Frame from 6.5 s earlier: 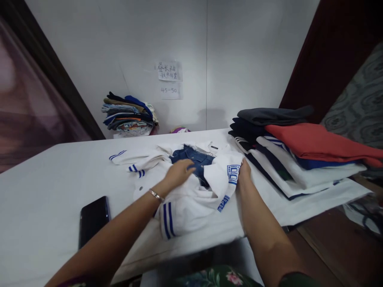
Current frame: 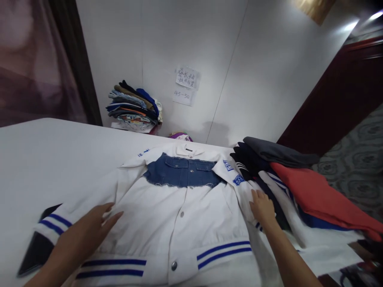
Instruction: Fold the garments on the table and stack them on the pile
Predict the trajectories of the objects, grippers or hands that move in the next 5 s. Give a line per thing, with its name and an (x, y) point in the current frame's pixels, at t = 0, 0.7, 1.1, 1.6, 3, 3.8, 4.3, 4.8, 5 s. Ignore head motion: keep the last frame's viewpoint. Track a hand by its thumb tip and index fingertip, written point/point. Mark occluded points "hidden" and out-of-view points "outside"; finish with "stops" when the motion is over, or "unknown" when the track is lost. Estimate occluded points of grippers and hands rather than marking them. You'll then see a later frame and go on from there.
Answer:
white jacket with denim panel and blue stripes: (180, 199) (180, 196) (179, 196) (188, 196) (175, 194) (174, 198) (174, 198) (173, 202) (173, 204)
left hand: (122, 211)/(116, 205) (179, 198)/(179, 198) (212, 191)/(210, 181) (203, 131)/(207, 132) (151, 111)/(163, 117) (195, 172)/(192, 167) (198, 183)/(192, 176) (179, 264)/(188, 250) outside/(194, 257)
right hand: (254, 201)/(251, 193) (260, 171)/(261, 172) (214, 192)/(208, 177) unknown

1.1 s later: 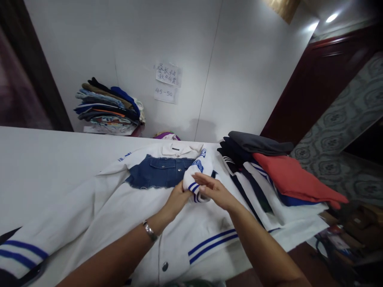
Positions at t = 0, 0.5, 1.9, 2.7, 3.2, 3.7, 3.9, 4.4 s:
white jacket with denim panel and blue stripes: (165, 198) (176, 196) (162, 196) (162, 200) (162, 200) (160, 205) (160, 206) (161, 209)
left hand: (199, 188)/(197, 178) (185, 129)/(190, 130) (127, 111)/(142, 118) (183, 171)/(180, 166) (186, 182)/(180, 176) (170, 264)/(178, 249) outside/(185, 254) (168, 265)/(180, 252)

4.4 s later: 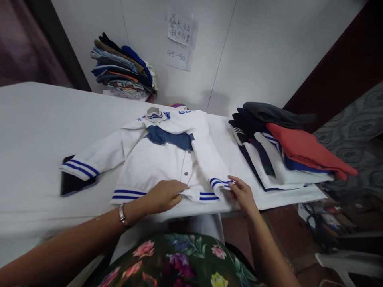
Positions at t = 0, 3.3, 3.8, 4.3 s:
left hand: (180, 194)/(189, 189) (146, 141)/(147, 138) (136, 127)/(131, 127) (132, 115)/(129, 112)
right hand: (229, 182)/(227, 177) (211, 142)/(212, 138) (216, 142)/(218, 140) (201, 147)/(202, 142)

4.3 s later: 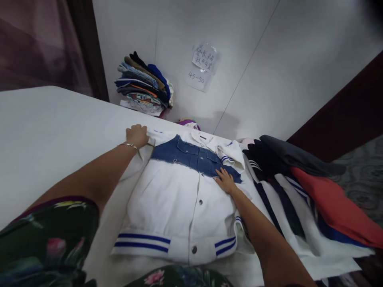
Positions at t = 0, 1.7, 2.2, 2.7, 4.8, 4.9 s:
right hand: (215, 178)/(215, 170) (265, 260)/(258, 231) (246, 196)/(249, 192) (243, 194)/(245, 186) (232, 183)/(233, 176) (238, 202)/(239, 192)

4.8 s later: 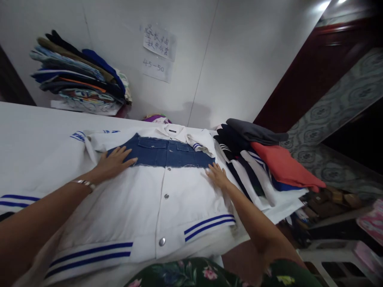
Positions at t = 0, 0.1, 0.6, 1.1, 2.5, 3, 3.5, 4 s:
left hand: (136, 161)/(133, 154) (135, 175)/(135, 163) (128, 202)/(134, 186) (135, 217)/(142, 197) unknown
right hand: (206, 171)/(207, 165) (213, 187)/(214, 178) (222, 208)/(221, 194) (207, 173)/(204, 164) (219, 142)/(213, 142) (214, 163)/(214, 156) (223, 193)/(219, 186) (176, 208)/(173, 199)

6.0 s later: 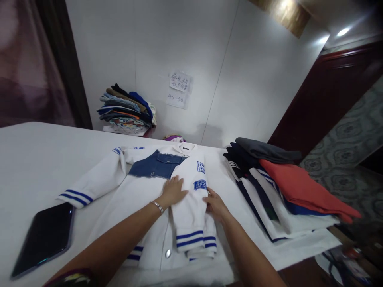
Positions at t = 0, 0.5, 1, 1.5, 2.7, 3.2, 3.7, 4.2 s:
white jacket with denim panel and blue stripes: (165, 190) (161, 192) (159, 192) (161, 192) (160, 196) stops
left hand: (187, 190)/(184, 180) (183, 192)/(177, 182) (183, 195)/(178, 185) (182, 195)/(176, 184) (184, 194)/(177, 184) (184, 195)/(177, 184) (135, 170)/(130, 163) (86, 163)/(78, 158)
right hand: (203, 198)/(203, 186) (196, 169)/(199, 163) (193, 166)/(195, 161) (187, 167)/(190, 163) (181, 249)/(179, 223) (180, 244)/(181, 217) (179, 248)/(177, 224) (179, 248)/(177, 223)

